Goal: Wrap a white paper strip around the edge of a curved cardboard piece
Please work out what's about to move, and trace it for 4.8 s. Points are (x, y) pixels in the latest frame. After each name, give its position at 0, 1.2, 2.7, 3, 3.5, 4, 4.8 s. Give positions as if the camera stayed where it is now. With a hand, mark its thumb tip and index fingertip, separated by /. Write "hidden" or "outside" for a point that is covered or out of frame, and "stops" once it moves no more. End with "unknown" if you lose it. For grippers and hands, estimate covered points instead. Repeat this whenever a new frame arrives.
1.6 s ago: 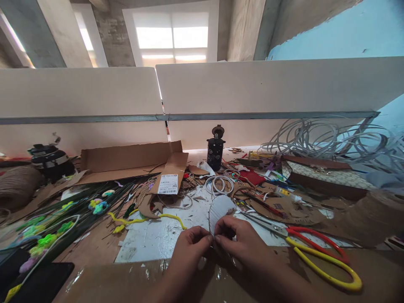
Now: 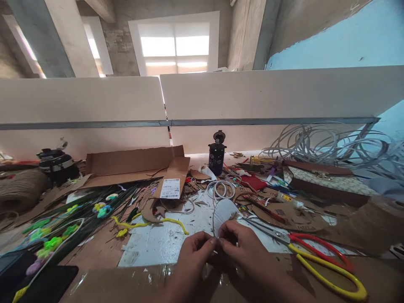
white and brown crescent cardboard piece: (218, 224) (204, 213) (216, 222) stops
left hand: (219, 241)/(220, 248) (203, 224)/(205, 230) (219, 237)/(218, 243) (219, 235)/(216, 242) (220, 238)/(217, 241) (221, 239)/(219, 242) (222, 238)/(220, 241)
right hand: (223, 243)/(222, 245) (238, 221)/(232, 215) (219, 235)/(219, 238) stops

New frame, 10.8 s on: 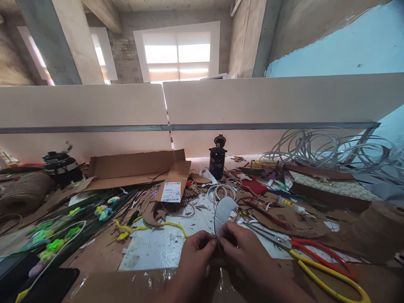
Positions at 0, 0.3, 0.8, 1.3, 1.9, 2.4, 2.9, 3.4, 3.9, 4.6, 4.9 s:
white and brown crescent cardboard piece: (220, 222) (219, 223) (219, 224) (217, 223) (217, 221) (199, 210) (224, 222) (222, 224) (223, 223) (219, 227) (217, 227)
left hand: (222, 243)/(221, 248) (220, 240)/(219, 246) (219, 241)/(219, 247) (216, 238)/(218, 243) (215, 236)/(216, 241) (199, 222)/(199, 228) (220, 239)/(221, 246) (221, 238)/(221, 244) (218, 232)/(222, 231) (220, 238)/(225, 243) (220, 243)/(220, 246)
right hand: (223, 241)/(224, 246) (222, 240)/(223, 244) (222, 240)/(224, 246) (221, 238)/(223, 243) (223, 235)/(226, 241) (241, 224)/(240, 223) unknown

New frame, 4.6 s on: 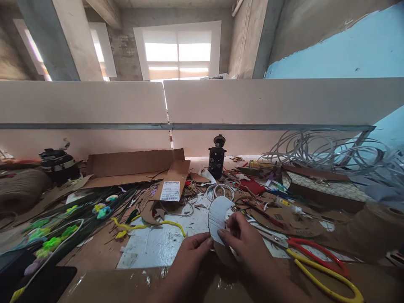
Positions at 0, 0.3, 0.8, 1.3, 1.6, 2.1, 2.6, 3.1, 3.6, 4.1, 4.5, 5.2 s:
left hand: (219, 237)/(223, 242) (219, 241)/(219, 245) (220, 240)/(221, 245) (223, 241)/(224, 246) (223, 243)/(221, 246) (224, 245)/(223, 248) (223, 242)/(221, 248) stops
right hand: (220, 231)/(227, 230) (217, 240)/(222, 243) (217, 240)/(223, 242) (220, 241)/(224, 244) (220, 239)/(224, 244) (222, 242)/(224, 245) (222, 244)/(224, 245) (221, 245)/(224, 245) (222, 246)/(223, 246) (222, 246)/(222, 247) (222, 247)/(222, 247) (220, 244)/(221, 246)

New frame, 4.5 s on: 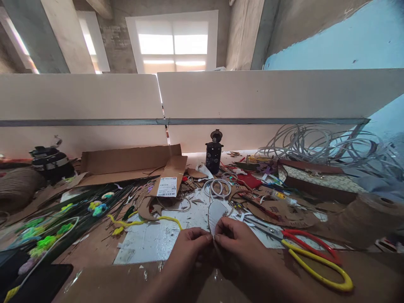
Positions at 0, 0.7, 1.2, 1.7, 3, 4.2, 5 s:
white and brown crescent cardboard piece: (213, 225) (212, 226) (212, 226) (213, 226) (203, 217) (203, 217) (205, 214)
left hand: (217, 240)/(213, 243) (217, 237)/(215, 242) (219, 239)/(215, 243) (219, 240)/(215, 244) (206, 230)/(205, 236) (208, 231)/(207, 237) (208, 233)/(209, 238)
right hand: (218, 240)/(218, 240) (216, 238)/(218, 239) (218, 240)/(218, 237) (219, 241)/(219, 237) (208, 234)/(210, 232) (211, 234)/(211, 232) (210, 232)/(208, 234)

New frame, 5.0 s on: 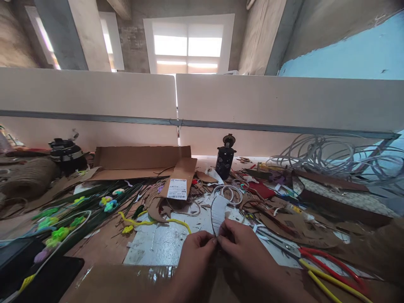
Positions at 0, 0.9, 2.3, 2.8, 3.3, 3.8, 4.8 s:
right hand: (223, 241)/(221, 243) (221, 238)/(221, 241) (220, 238)/(221, 237) (221, 237)/(221, 235) (222, 238)/(221, 234) (222, 241)/(219, 235) (222, 242)/(222, 239)

